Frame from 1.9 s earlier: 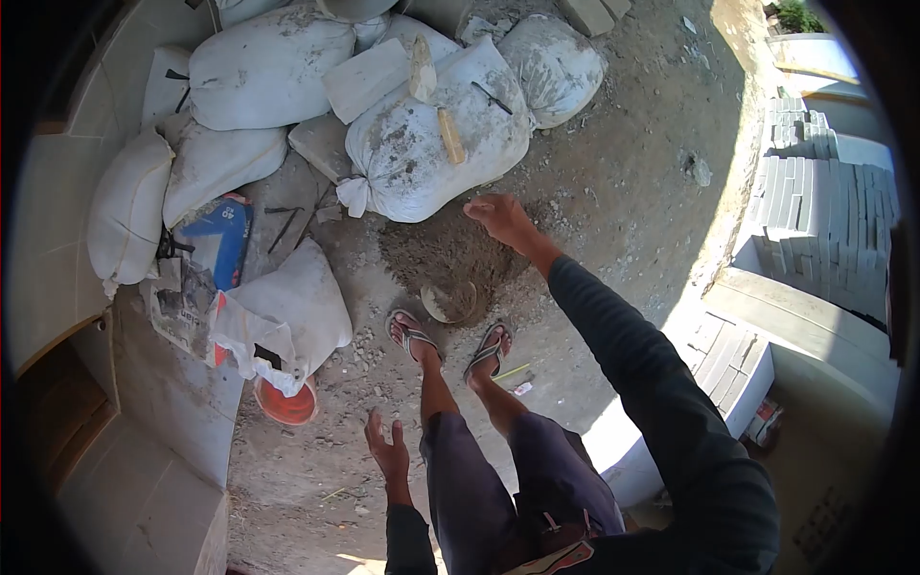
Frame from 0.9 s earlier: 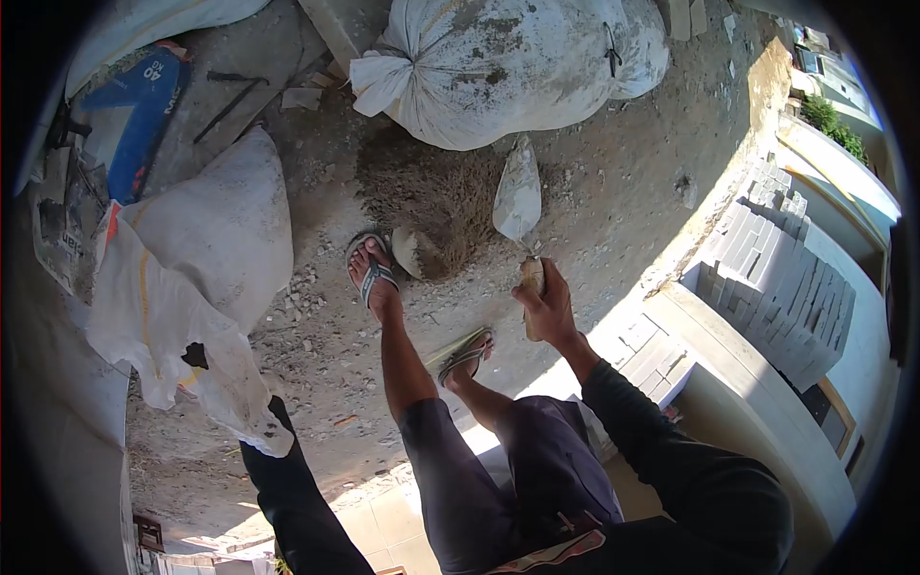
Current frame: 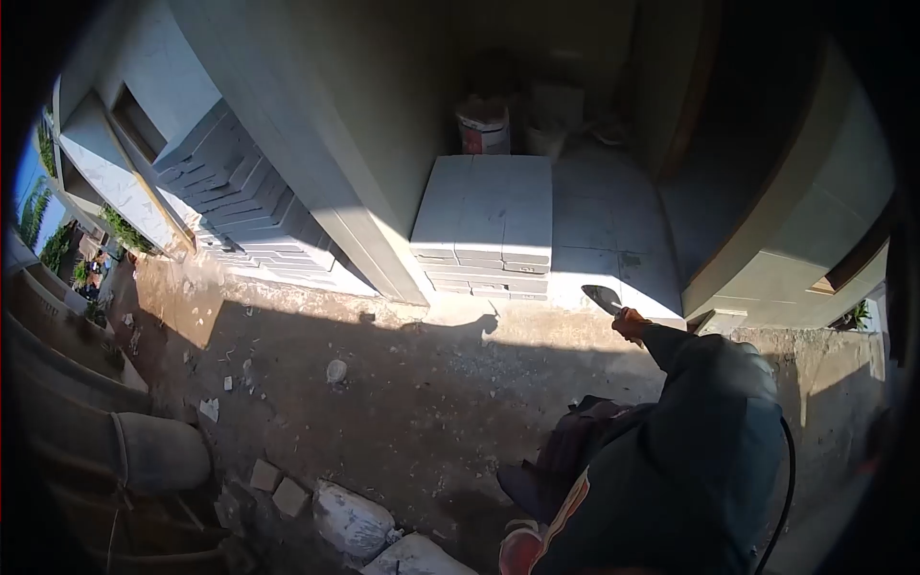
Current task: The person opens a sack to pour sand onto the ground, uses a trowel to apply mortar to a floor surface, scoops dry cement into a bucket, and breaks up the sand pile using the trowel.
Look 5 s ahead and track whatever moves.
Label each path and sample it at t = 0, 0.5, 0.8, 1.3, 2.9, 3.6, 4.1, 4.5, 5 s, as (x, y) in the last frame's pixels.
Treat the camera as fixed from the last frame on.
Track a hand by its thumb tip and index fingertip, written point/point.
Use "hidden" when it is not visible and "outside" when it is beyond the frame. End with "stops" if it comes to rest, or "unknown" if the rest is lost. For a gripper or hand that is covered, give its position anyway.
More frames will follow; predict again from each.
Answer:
pointed trowel with wooden handle: (611, 306) (612, 278) (612, 263) (612, 241) (191, 317) (183, 301) (159, 257) (168, 248) (194, 220)
orange plastic bucket: (522, 551) (391, 458) (401, 365) (409, 432) (209, 453) (153, 373) (157, 310) (182, 265) (200, 249)
left hand: (439, 499)/(427, 503) (393, 450)/(391, 461) (388, 375)/(382, 388) (411, 450)/(403, 467) (199, 455)/(205, 463) (143, 373)/(146, 377) (148, 314)/(149, 315) (170, 268)/(171, 268) (186, 249)/(189, 248)
right hand: (613, 326)/(619, 331) (641, 460)/(647, 444) (628, 433)/(636, 411) (609, 265)/(612, 263) (208, 324)/(213, 323) (193, 310)/(197, 313) (165, 269)/(168, 271) (169, 259)/(170, 261) (192, 230)/(192, 233)

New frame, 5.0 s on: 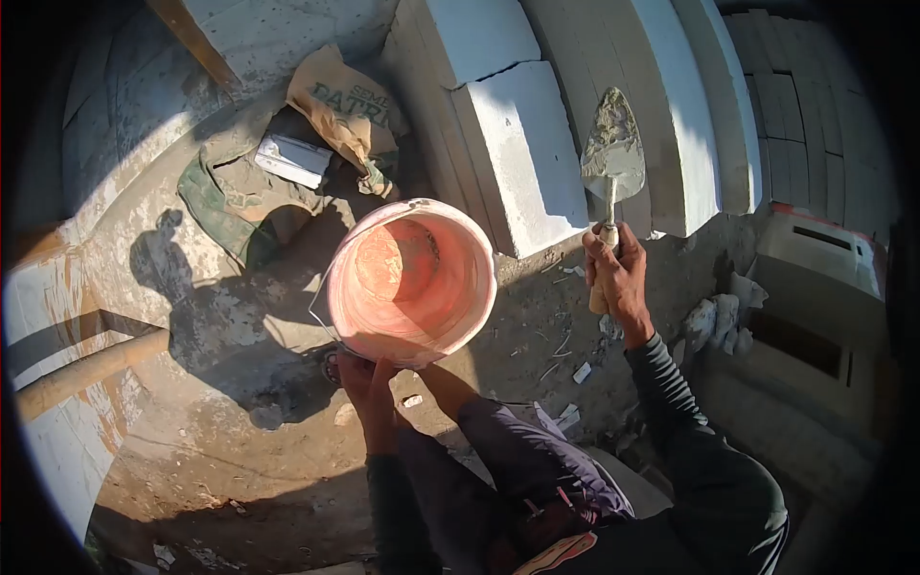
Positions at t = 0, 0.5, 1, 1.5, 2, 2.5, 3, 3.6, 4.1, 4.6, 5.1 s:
pointed trowel with wooden handle: (611, 184) (545, 358) (413, 316) (470, 344) (524, 356) (486, 320) (440, 259) (513, 323) (397, 120) (387, 99) (518, 284)
orange plastic bucket: (410, 283) (565, 109) (559, 119) stops
white rectangular panel piece: (293, 160) (293, 160) (293, 159) (286, 176) (438, 306) (398, 265) (378, 277) (469, 280) (478, 277) (487, 275) (487, 275)
torn brown and green paper cement sack: (292, 161) (292, 161) (292, 161) (292, 161) (292, 161) (292, 161) (292, 161) (292, 161) (283, 167) (277, 191) (355, 318)
left hand: (384, 355)/(365, 339) (558, 142)/(520, 127) (320, 181)/(322, 190) (289, 189)/(285, 211) (429, 323)/(421, 325) (391, 294)/(393, 308) (367, 306)/(371, 315) (453, 287)/(452, 298) (254, 218)/(233, 224) (241, 261)/(233, 259) (284, 372)/(282, 360)
right hand: (590, 239)/(595, 244) (526, 396)/(536, 398) (403, 356)/(414, 357) (456, 386)/(468, 390) (510, 398)/(522, 401) (490, 362)/(496, 351) (446, 309)/(454, 291) (503, 364)/(514, 356) (360, 154)/(393, 133) (351, 150)/(371, 134) (452, 354)/(471, 338)

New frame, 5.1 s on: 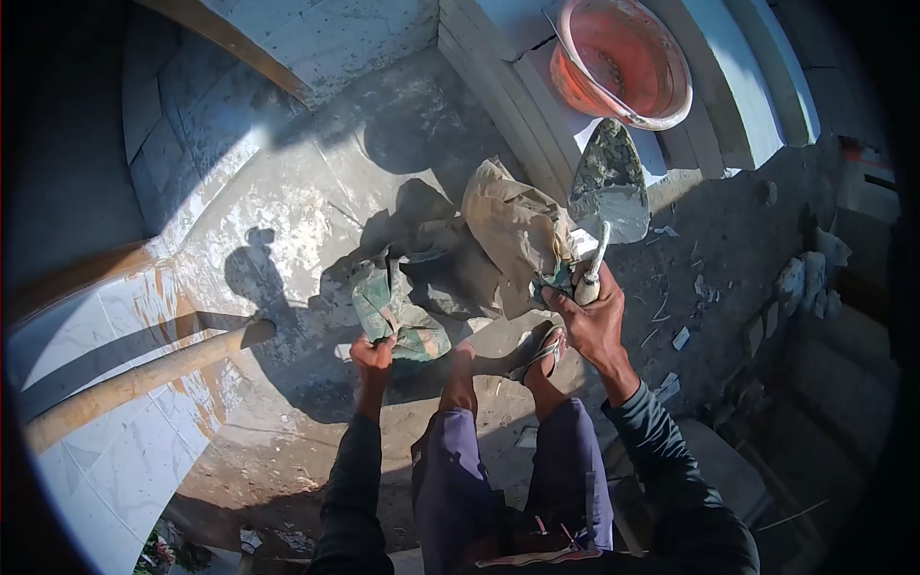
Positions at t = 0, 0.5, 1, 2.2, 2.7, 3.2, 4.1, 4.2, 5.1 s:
pointed trowel with wooden handle: (604, 218) (729, 369) (792, 420) (842, 309) (835, 283) (828, 277) (850, 165) (842, 145) (824, 172)
torn brown and green paper cement sack: (457, 273) (661, 361) (771, 370) (832, 267) (823, 244) (813, 239) (811, 242) (811, 242) hidden
left hand: (390, 338)/(387, 328) (572, 393)/(571, 376) (741, 354)/(738, 344) (832, 236)/(828, 232) (822, 220)/(820, 216) (813, 221)/(810, 216) (828, 169)/(825, 166) (833, 190)/(830, 187) (807, 336)/(804, 335)
right hand: (552, 291)/(568, 275) (705, 399)/(713, 380) (780, 416)/(781, 420) (840, 292)/(838, 300) (832, 266)/(830, 274) (825, 264)/(824, 270) (848, 165)/(847, 157) (842, 149)/(841, 140) (828, 183)/(825, 172)

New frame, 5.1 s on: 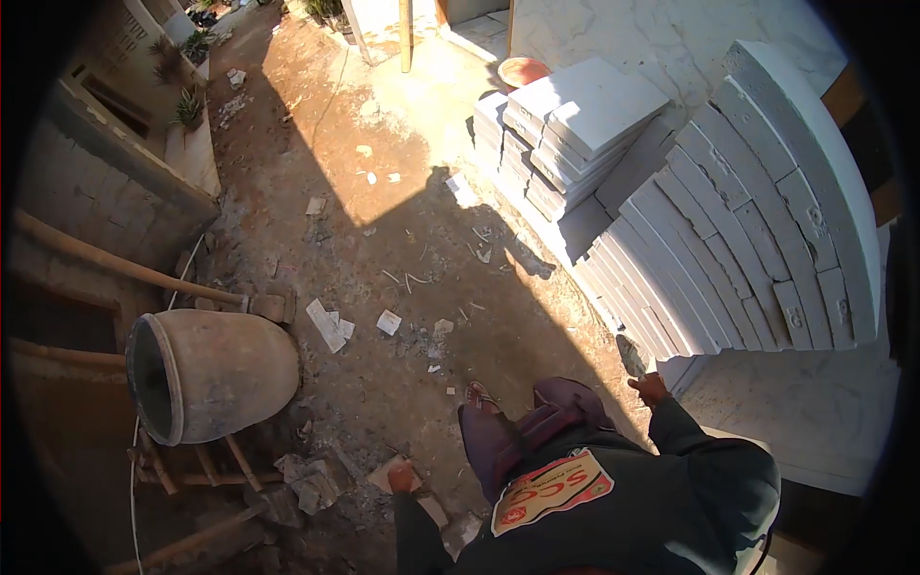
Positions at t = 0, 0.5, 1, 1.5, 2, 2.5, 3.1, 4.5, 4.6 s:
pointed trowel with wooden handle: (635, 367) (565, 290) (470, 146) (449, 112) (496, 114) (466, 106) (450, 100) (484, 101) (460, 98)
orange plastic bucket: (523, 73) (523, 73) (528, 82) (425, 73) (416, 95) (414, 93) (406, 97) (392, 109) (392, 109)
left hand: (410, 459)/(411, 462) (436, 116)/(431, 118) (509, 69)/(500, 71) (411, 77)/(410, 76) (408, 102)/(402, 101) (414, 87)/(409, 84) (400, 92)/(398, 92) (384, 106)/(381, 105) (384, 106)/(380, 105)
right hand: (629, 382)/(639, 385) (556, 305)/(560, 307) (460, 148)/(462, 157) (441, 114)/(444, 119) (494, 115)/(491, 120) (468, 107)/(469, 112) (448, 106)/(451, 113) (490, 102)/(488, 107) (465, 98)/(466, 103)

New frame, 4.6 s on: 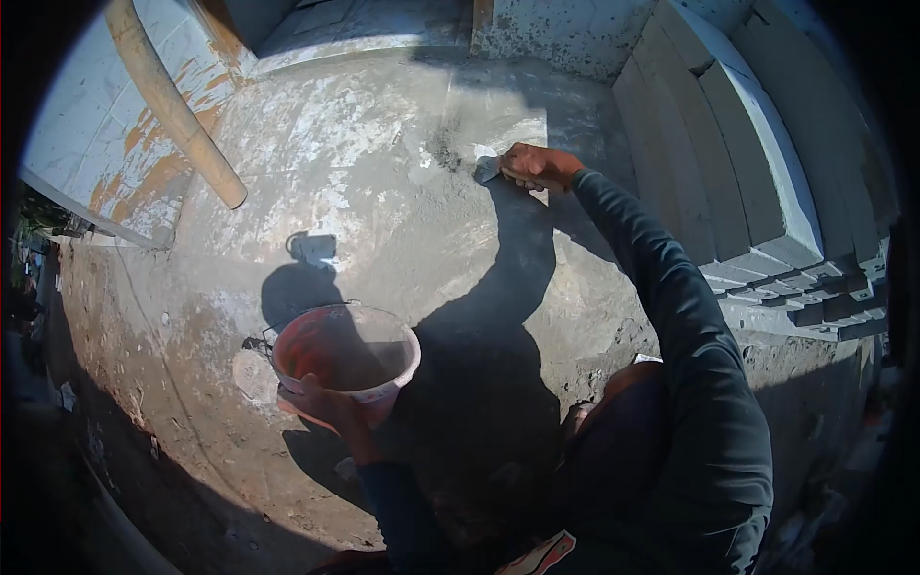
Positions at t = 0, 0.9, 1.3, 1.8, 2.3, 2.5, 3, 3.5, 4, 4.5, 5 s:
pointed trowel with wooden handle: (486, 164) (593, 88) (546, 73) (558, 72) (525, 52) (517, 66) (483, 86) (499, 105) (532, 106) (601, 89) (472, 196)
left hand: (311, 375)/(292, 370) (291, 379)/(290, 378) (281, 388)/(276, 387) (279, 391)/(279, 389) (286, 386)/(273, 382) (286, 381)/(274, 377) (288, 374)/(275, 371) (283, 372)/(280, 368) (285, 366)/(281, 370) (289, 359)/(286, 354) (300, 370)/(293, 373)
right hand: (511, 156)/(514, 170) (584, 110)/(585, 111) (530, 91)/(531, 93) (578, 90)/(578, 84) (540, 77)/(547, 78) (531, 87)/(537, 85) (513, 106)/(516, 99) (523, 144)/(528, 136) (544, 136)/(548, 133) (582, 114)/(583, 110) (511, 233)/(508, 223)

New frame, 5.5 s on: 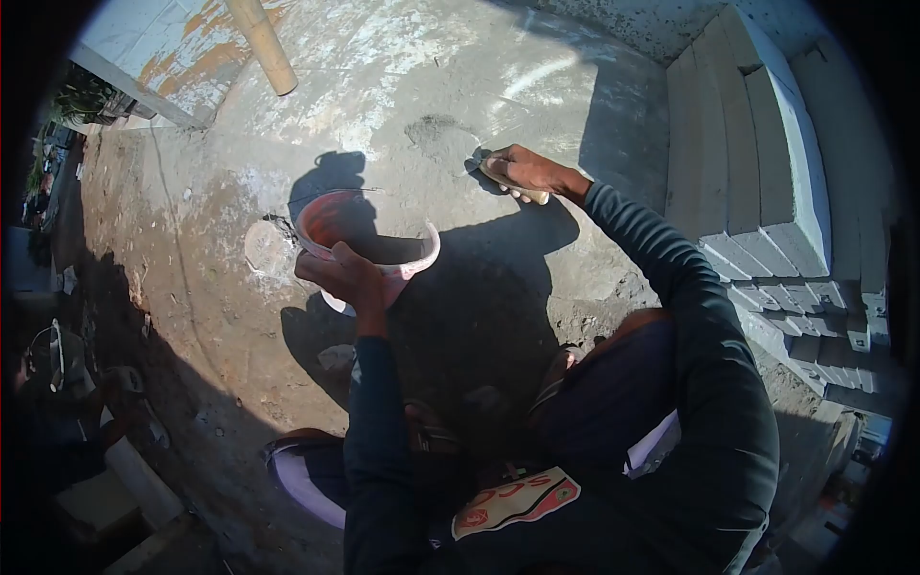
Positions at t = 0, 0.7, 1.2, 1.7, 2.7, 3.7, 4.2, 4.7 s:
pointed trowel with wooden handle: (469, 154) (473, 83) (445, 160) (510, 161) (464, 168) (487, 214) (556, 238) (491, 126)
orange plastic bucket: (367, 252) (358, 236) (361, 248) (357, 280) (361, 277) (385, 288) (385, 289) (366, 290)
left hand: (337, 245)/(318, 250) (326, 231)/(312, 232) (327, 247)/(313, 251) (335, 274)/(313, 274) (339, 270)/(321, 275) (373, 286)/(345, 286) (378, 294)/(350, 298) (349, 298)/(334, 300)
right hand: (492, 167)/(497, 183) (500, 78)/(502, 89) (496, 176)/(492, 166) (533, 179)/(536, 183) (482, 185)/(487, 187) (519, 225)/(522, 228) (576, 259)/(574, 261) (513, 140)/(516, 144)

